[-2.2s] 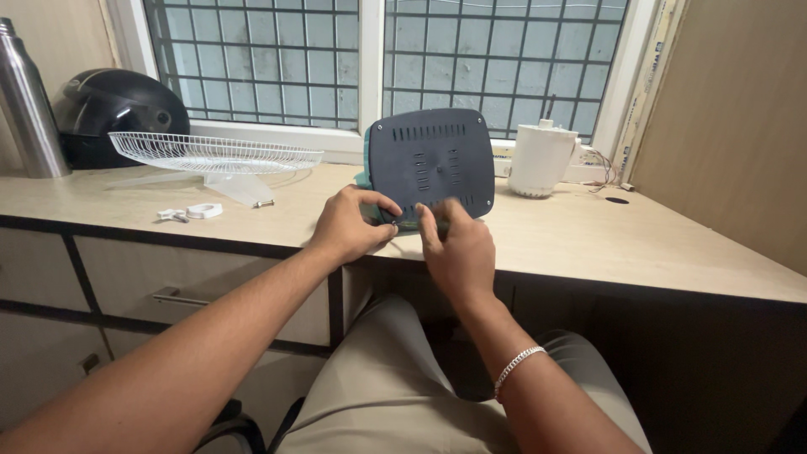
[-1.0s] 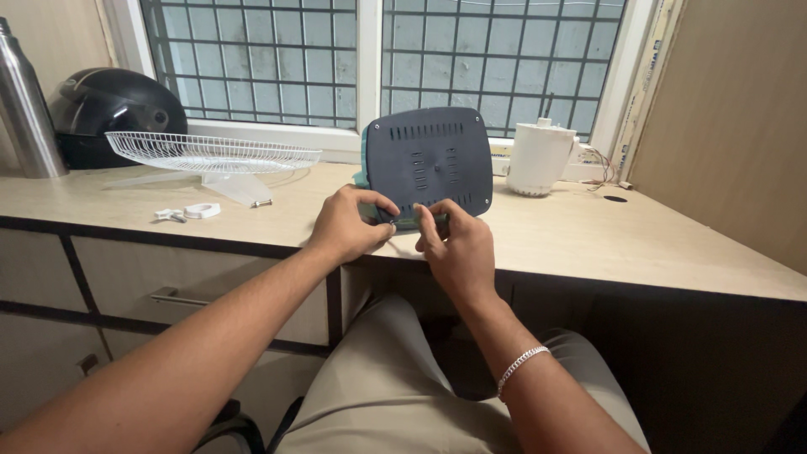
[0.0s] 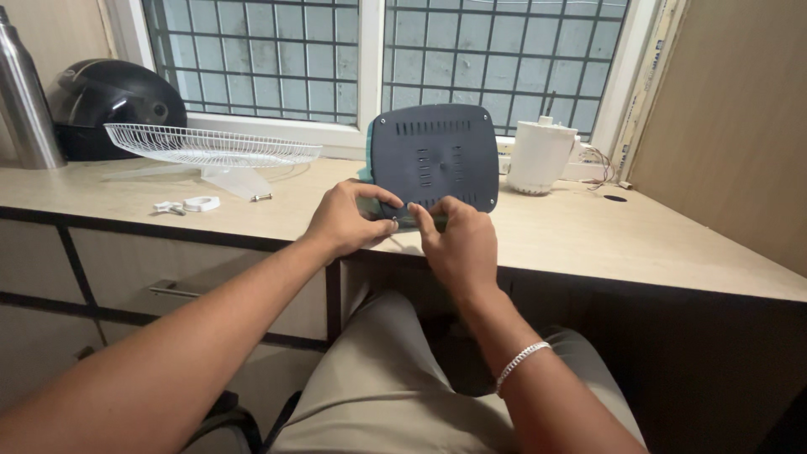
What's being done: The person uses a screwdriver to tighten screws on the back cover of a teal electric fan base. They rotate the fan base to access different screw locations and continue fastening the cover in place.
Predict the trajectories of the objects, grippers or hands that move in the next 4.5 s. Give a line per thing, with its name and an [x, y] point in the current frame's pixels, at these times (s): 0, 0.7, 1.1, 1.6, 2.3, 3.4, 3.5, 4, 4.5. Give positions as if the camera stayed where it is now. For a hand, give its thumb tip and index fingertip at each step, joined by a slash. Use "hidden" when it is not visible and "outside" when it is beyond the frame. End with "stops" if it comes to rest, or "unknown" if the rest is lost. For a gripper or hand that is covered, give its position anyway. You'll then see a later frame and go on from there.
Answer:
small green screwdriver: [416, 221] [428, 228] [420, 228] [425, 236] [422, 234] [424, 235] [429, 235] [426, 232] [435, 234]
left hand: [393, 228]/[394, 208] [390, 212]/[361, 134] [395, 208]/[385, 193] [396, 208]/[386, 202] stops
right hand: [413, 208]/[432, 221] [416, 230]/[435, 221] [419, 226]/[437, 226] [422, 237]/[434, 242] [415, 232]/[431, 239] [418, 238]/[432, 240] [414, 232]/[426, 234] [420, 234]/[439, 230] [412, 235]/[437, 233]

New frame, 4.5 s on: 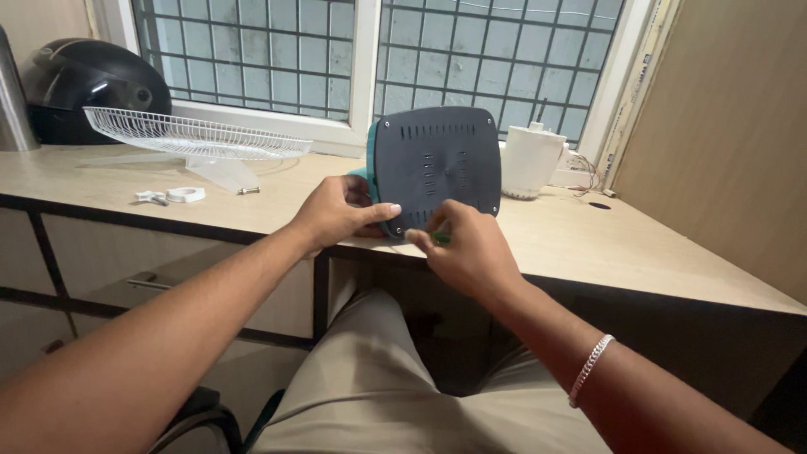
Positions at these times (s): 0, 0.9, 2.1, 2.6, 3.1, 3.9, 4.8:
small green screwdriver: [431, 235] [435, 220] [535, 201] [539, 202] [533, 201] stops
left hand: [395, 209]/[381, 200] [387, 182]/[387, 197] [355, 167]/[350, 166] [373, 191]/[361, 169] [355, 184]/[359, 160] [364, 202]/[365, 164] [369, 186]/[346, 162]
right hand: [408, 235]/[433, 234] [423, 223]/[436, 218] [519, 201]/[497, 207] [521, 205]/[509, 207] [515, 219]/[498, 208] [517, 221]/[499, 208] [518, 215]/[499, 216]

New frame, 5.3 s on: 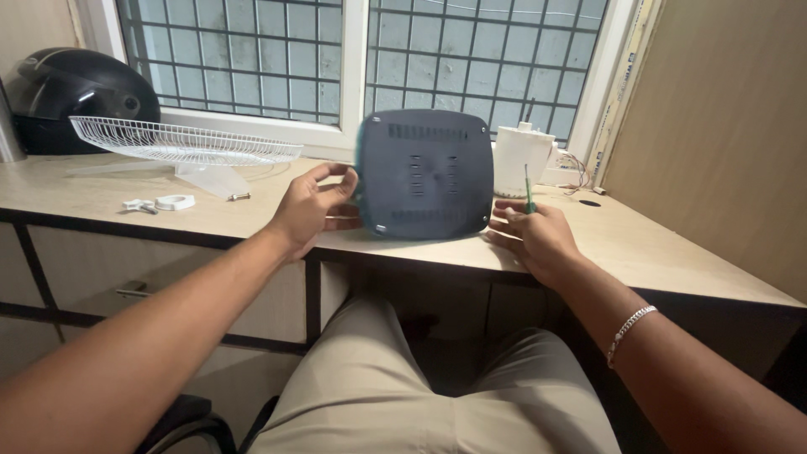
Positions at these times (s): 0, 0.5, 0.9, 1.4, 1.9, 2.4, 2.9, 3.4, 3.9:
teal fan base with dark cover: [422, 175] [427, 184] [430, 186] [456, 182] [465, 172] [463, 168] [447, 169] [449, 163] [459, 184]
small green screwdriver: [530, 195] [526, 189] [497, 210] [507, 203] [518, 193] [516, 193] [508, 196] [543, 188] [551, 179]
left hand: [354, 175]/[363, 182] [356, 179]/[342, 177] [353, 186]/[310, 177] [343, 178]/[323, 168] [360, 183]/[318, 139] [373, 197]/[341, 151] [358, 182]/[317, 147] [400, 166]/[359, 97] [401, 231]/[401, 195]
right hand: [512, 212]/[496, 206] [508, 195]/[488, 201] [464, 225]/[467, 198] [465, 219]/[475, 210] [486, 197]/[483, 220] [495, 191]/[499, 218] [489, 194]/[491, 221] [493, 191]/[490, 202] [520, 185]/[508, 194]

